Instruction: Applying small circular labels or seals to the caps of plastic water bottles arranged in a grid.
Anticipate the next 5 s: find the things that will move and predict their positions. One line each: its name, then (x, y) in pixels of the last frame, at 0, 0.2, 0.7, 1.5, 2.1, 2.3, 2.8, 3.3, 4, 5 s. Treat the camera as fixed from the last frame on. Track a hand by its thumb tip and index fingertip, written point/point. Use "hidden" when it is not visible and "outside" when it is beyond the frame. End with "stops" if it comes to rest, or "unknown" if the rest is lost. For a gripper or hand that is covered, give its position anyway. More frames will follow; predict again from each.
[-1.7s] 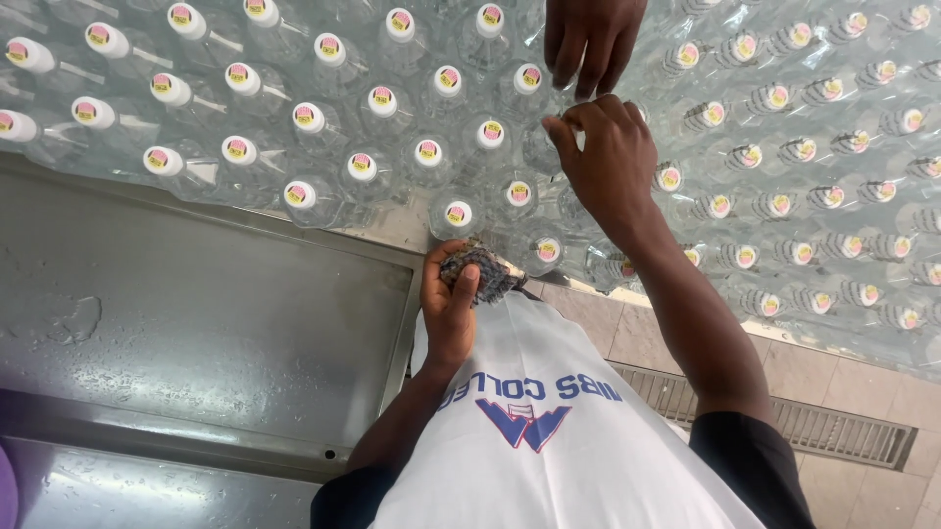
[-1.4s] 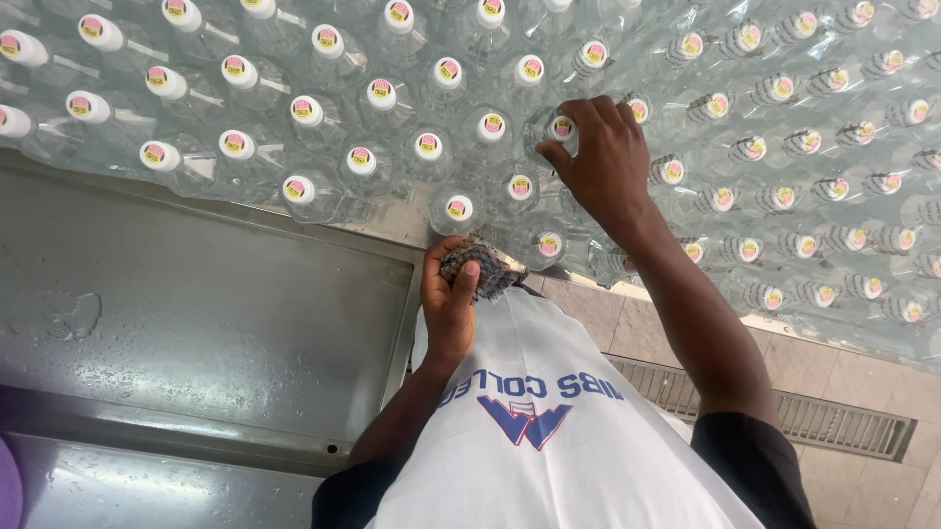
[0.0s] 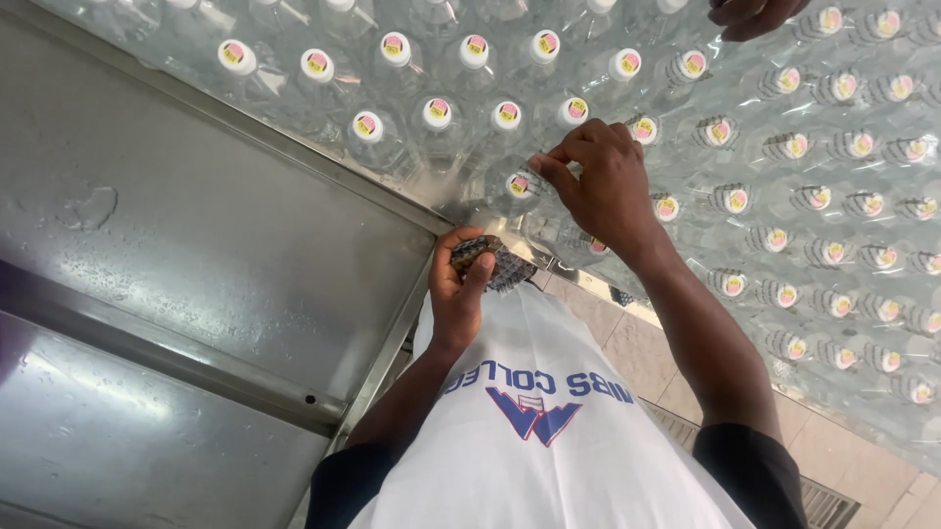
bundle of patterned plastic seals: (490, 262) (489, 260) (485, 255) (499, 255) (488, 255) (489, 255) (488, 255) (495, 257) (522, 250) (496, 249)
clear patterned cap seal: hidden hidden hidden (582, 150) (582, 104) (574, 109) stops
clear patterned cap seal: hidden hidden hidden hidden hidden hidden hidden hidden (548, 231) (631, 60)
left hand: (488, 259)/(478, 237) (486, 259)/(478, 236) (480, 251)/(470, 229) (500, 252)/(488, 228) (488, 249)/(475, 228) (490, 250)/(477, 228) (490, 250)/(476, 229) (500, 250)/(487, 229) (527, 250)/(514, 222) (502, 243)/(487, 222)
right hand: (536, 158)/(549, 169) (514, 173)/(537, 173) (504, 209)/(527, 168) (582, 149)/(591, 145) (587, 76)/(608, 109) (560, 93)/(578, 107) (549, 138)/(578, 98) (555, 133)/(568, 95) (563, 240)/(561, 234) (644, 26)/(667, 65)

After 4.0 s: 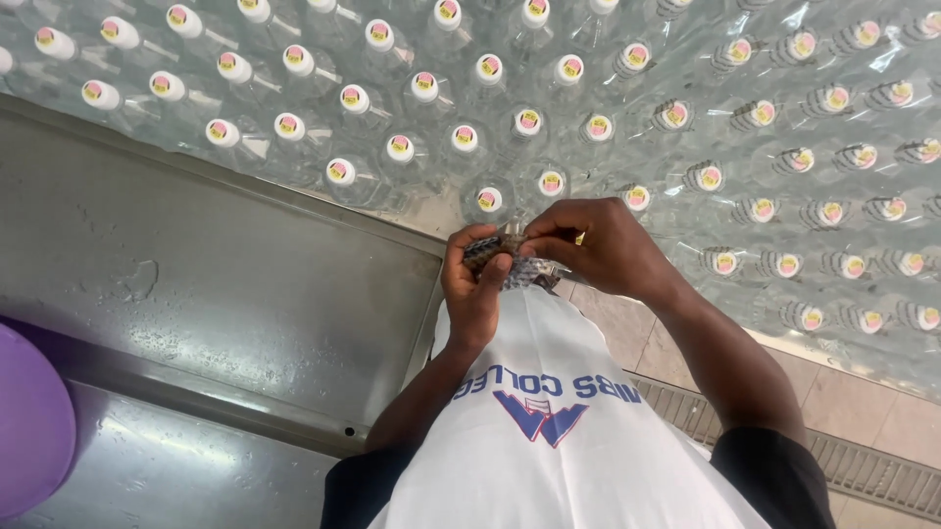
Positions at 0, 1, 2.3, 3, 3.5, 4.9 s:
bundle of patterned plastic seals: (498, 259) (474, 262) (480, 268) (530, 278) (459, 270) (459, 247)
clear patterned cap seal: (513, 237) (579, 60) (570, 68) stops
clear patterned cap seal: hidden hidden hidden (557, 261) (472, 125) (468, 138)
left hand: (502, 258)/(488, 233) (477, 255)/(463, 237) (482, 264)/(466, 247) (532, 276)/(509, 255) (462, 265)/(441, 248) (469, 244)/(451, 218)
right hand: (526, 243)/(524, 238) (581, 28)/(613, 59) (553, 91)/(588, 63) (562, 262)/(558, 256) (464, 103)/(488, 107) (505, 192)/(496, 180)

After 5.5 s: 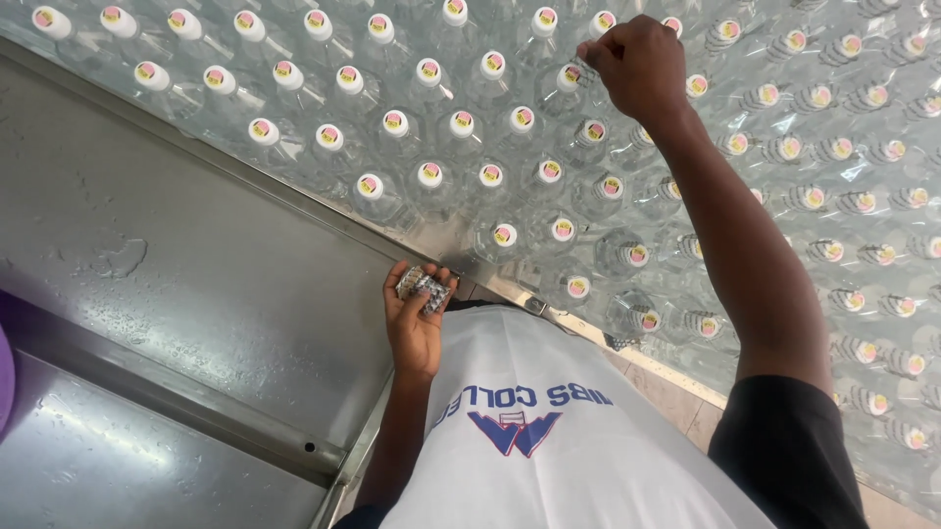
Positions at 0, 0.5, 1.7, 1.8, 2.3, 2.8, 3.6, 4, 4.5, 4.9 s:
bundle of patterned plastic seals: (422, 288) (442, 288) (432, 300) (429, 300) (432, 300) (463, 273) (402, 305) (400, 301) (400, 298) (415, 289)
clear patterned cap seal: (576, 71) (572, 79) (570, 79) (572, 76) (568, 77) (560, 87) stops
clear patterned cap seal: hidden hidden hidden hidden hidden (472, 264) (547, 103) (536, 112) (523, 120) (524, 119)
left hand: (427, 292)/(405, 268) (450, 299)/(422, 267) (441, 310)/(413, 275) (437, 311)/(410, 275) (441, 309)/(414, 273) (484, 279)/(448, 237) (413, 301)/(386, 281) (411, 297)/(385, 276) (412, 295)/(387, 273) (430, 288)/(405, 261)
right hand: (581, 45)/(602, 71) (555, 86)/(578, 73) (551, 108)/(574, 64) (550, 98)/(569, 44) (558, 102)/(558, 48) (484, 274)/(482, 258) (551, 87)/(584, 114) (542, 89)/(571, 121) (511, 131)/(527, 112) (512, 137)/(530, 118)

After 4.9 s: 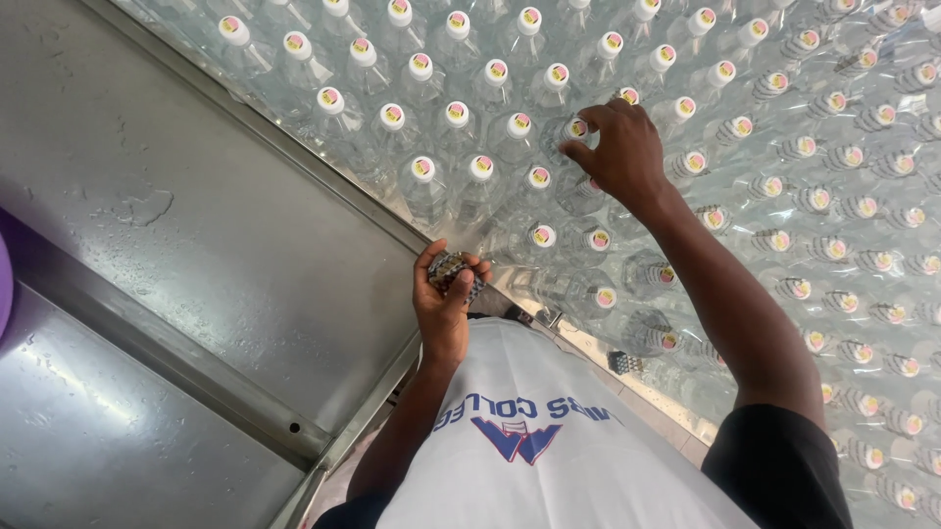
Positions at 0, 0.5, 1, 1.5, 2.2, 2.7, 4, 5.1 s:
bundle of patterned plastic seals: (451, 273) (474, 266) (514, 277) (508, 271) (440, 280) (442, 277) (439, 278) (471, 262)
clear patterned cap seal: hidden hidden (514, 260) (520, 255) (537, 111) (535, 110) (522, 124) (516, 125)
left hand: (468, 273)/(444, 245) (490, 266)/(467, 234) (513, 269)/(512, 235) (513, 274)/(503, 240) (444, 281)/(430, 256) (446, 278)/(431, 254) (443, 279)/(431, 256) (484, 262)/(464, 242)
right hand: (563, 145)/(583, 131) (550, 182)/(558, 159) (523, 274)/(523, 256) (525, 253)/(522, 249) (535, 94)/(551, 106) (535, 91)/(563, 116) (508, 129)/(540, 129) (488, 236)/(481, 231)

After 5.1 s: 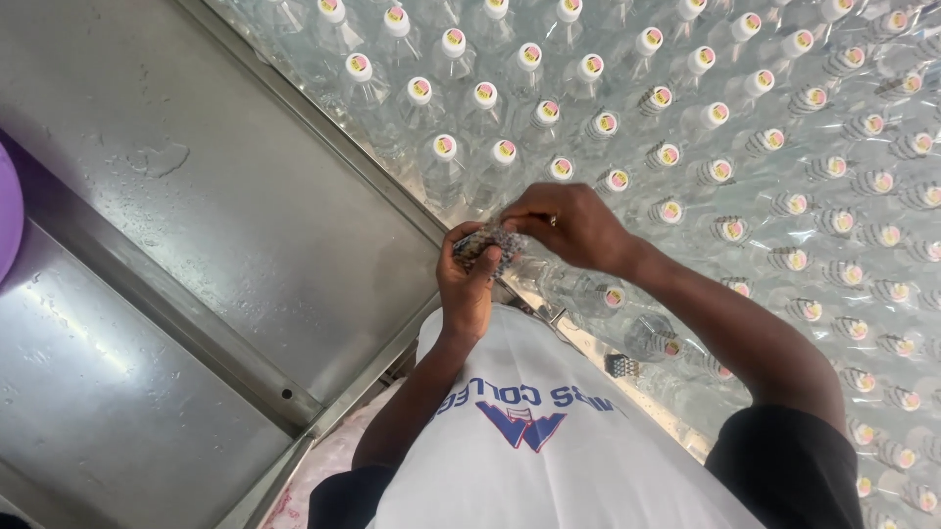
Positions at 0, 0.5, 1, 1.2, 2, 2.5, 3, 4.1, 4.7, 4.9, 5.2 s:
bundle of patterned plastic seals: (484, 247) (459, 255) (451, 256) (449, 255) (450, 256) (472, 244) (487, 242) (426, 249) (449, 253) (465, 248) (486, 229)
clear patterned cap seal: (501, 232) (520, 141) (506, 148) stops
clear patterned cap seal: hidden hidden hidden hidden hidden (487, 228) (514, 225) (586, 70) stops
left hand: (497, 249)/(479, 226) (469, 253)/(451, 235) (461, 253)/(443, 235) (458, 252)/(440, 235) (460, 253)/(444, 235) (489, 242)/(469, 216) (506, 240)/(486, 217) (435, 245)/(415, 232) (461, 250)/(442, 235) (479, 243)/(460, 227) (505, 227)/(482, 204)
right hand: (505, 222)/(498, 216) (524, 122)/(539, 141) (493, 139)/(517, 146) (493, 162)/(511, 144) (498, 170)/(502, 140) (499, 234)/(494, 215) (520, 218)/(510, 207) (585, 52)/(601, 74) (571, 92)/(593, 67) (564, 97)/(604, 86) (518, 205)/(522, 186)

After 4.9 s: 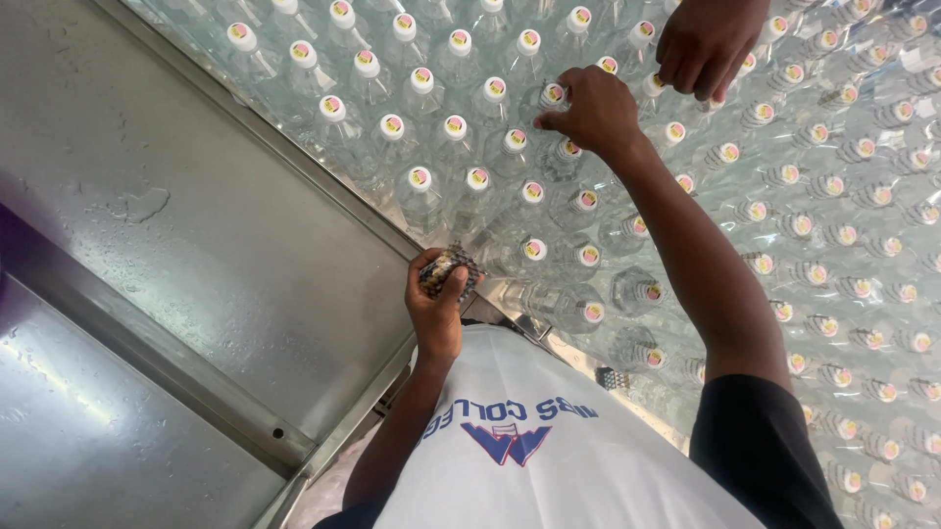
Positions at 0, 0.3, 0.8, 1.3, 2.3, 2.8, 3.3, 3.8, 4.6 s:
bundle of patterned plastic seals: (448, 275) (467, 256) (461, 266) (433, 272) (424, 267) (431, 270) (512, 252) (533, 248) (509, 259)
clear patterned cap seal: hidden (484, 236) (493, 237) (630, 71) (605, 65) (604, 68) (620, 67) stops
clear patterned cap seal: hidden hidden hidden hidden hidden hidden (541, 241) (605, 240) (724, 119)
left hand: (462, 269)/(442, 255) (485, 253)/(461, 232) (478, 262)/(455, 245) (447, 267)/(426, 255) (437, 261)/(415, 251) (446, 264)/(425, 252) (540, 255)/(517, 229) (555, 250)/(537, 223) (521, 257)/(505, 238)
right hand: (534, 124)/(570, 112) (495, 232)/(498, 213) (505, 219)/(496, 216) (641, 49)/(660, 81) (602, 51)/(632, 85) (583, 80)/(618, 36) (550, 242)/(541, 230) (613, 218)/(602, 216) (728, 102)/(761, 152)

